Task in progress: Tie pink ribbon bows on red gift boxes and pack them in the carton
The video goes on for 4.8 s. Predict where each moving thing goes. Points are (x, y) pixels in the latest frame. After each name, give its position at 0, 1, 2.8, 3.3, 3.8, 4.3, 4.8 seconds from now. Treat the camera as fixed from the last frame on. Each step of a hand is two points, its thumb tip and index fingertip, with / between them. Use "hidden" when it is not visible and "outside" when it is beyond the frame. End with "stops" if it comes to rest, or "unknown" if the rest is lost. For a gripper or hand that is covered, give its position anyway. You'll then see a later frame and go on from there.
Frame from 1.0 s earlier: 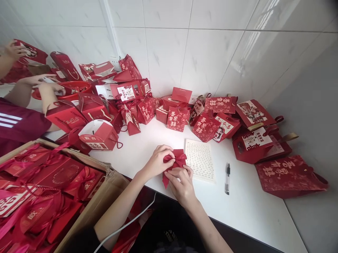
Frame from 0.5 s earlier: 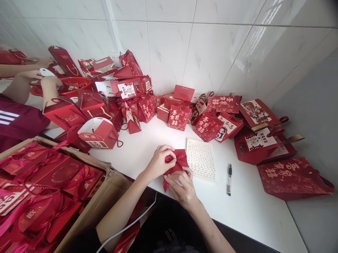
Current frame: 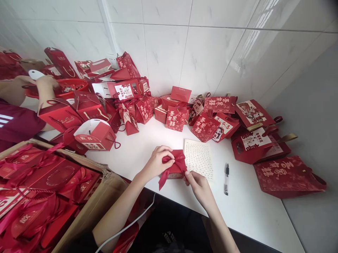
left hand: (172, 160)/(174, 161) (167, 147)/(164, 153) (169, 156)/(171, 153) (172, 160)/(172, 155) (170, 155)/(172, 153) (168, 155)/(170, 154) (165, 155)/(166, 154)
right hand: (187, 170)/(188, 184) (184, 148)/(189, 162) unknown

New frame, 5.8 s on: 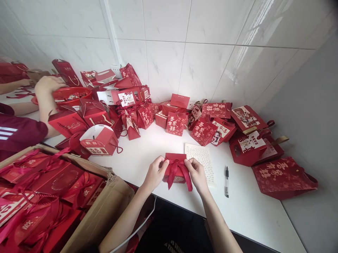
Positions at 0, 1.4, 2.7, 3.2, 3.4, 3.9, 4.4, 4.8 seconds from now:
left hand: (168, 160)/(163, 168) (171, 155)/(165, 164) (177, 166)/(178, 166) (177, 165)/(178, 166) (178, 166)/(179, 166) (178, 165)/(179, 167) (174, 154)/(167, 165) (172, 164)/(169, 168)
right hand: (184, 159)/(186, 168) (185, 158)/(190, 168) (174, 185)/(166, 180) (191, 184)/(187, 182) (193, 179)/(194, 193) (211, 181)/(210, 186) (189, 156)/(194, 170) (189, 161)/(192, 170)

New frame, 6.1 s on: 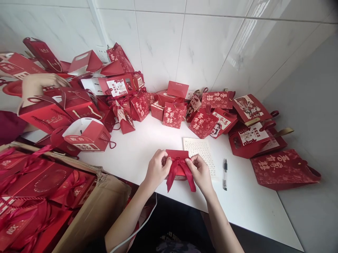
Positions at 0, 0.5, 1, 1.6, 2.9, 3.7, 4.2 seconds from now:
red gift box with pink bow and gold emblem: (178, 164) (177, 165) (178, 166) (177, 164) (180, 167) (211, 176) (232, 188)
left hand: (169, 157)/(166, 162) (170, 154)/(166, 163) (168, 156)/(163, 166) (171, 157)/(166, 167) (171, 156)/(167, 161) (206, 207)/(221, 222) (227, 226)/outside
right hand: (187, 158)/(190, 164) (185, 157)/(190, 165) (188, 158)/(191, 166) (172, 177)/(169, 164) (189, 174)/(202, 141) (201, 195)/(261, 159) (215, 206)/(305, 171)

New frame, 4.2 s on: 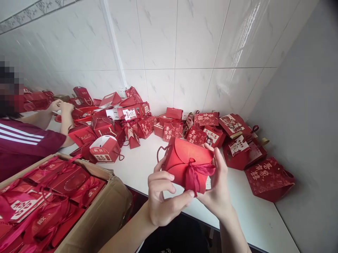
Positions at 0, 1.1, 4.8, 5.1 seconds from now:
red gift box with pink bow and gold emblem: (188, 165) (162, 143) hidden hidden
left hand: (184, 186)/(192, 196) (154, 137)/(154, 130) unknown
right hand: (185, 183)/(218, 150) (193, 153)/(195, 127) (222, 175)/(225, 179) (221, 181)/(220, 173)

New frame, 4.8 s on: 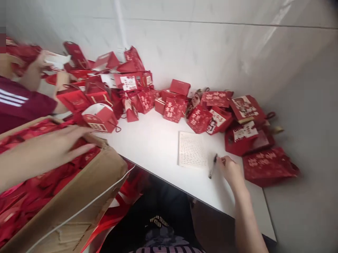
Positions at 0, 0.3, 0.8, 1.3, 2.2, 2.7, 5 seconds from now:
black and clear pen: (213, 166) (214, 165) (206, 169) (213, 168) (213, 168) (211, 166) (204, 149)
right hand: (218, 158)/(219, 161) (215, 163)/(216, 156) (203, 156)/(198, 159) (197, 159)/(202, 166) stops

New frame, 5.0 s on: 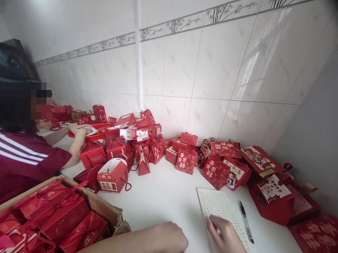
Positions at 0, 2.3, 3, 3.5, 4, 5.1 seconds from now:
red gift box with pink ribbon and cord handle: (142, 150) (143, 143) (175, 185) stops
tapered red gift bag with cream panel: (143, 163) (143, 163) (143, 163) (144, 164) (206, 138) hidden
left hand: outside/(178, 252) (178, 224)/(179, 226) (181, 232)/(180, 229) (178, 217)/(177, 217) (180, 232)/(182, 229) (177, 221)/(178, 222)

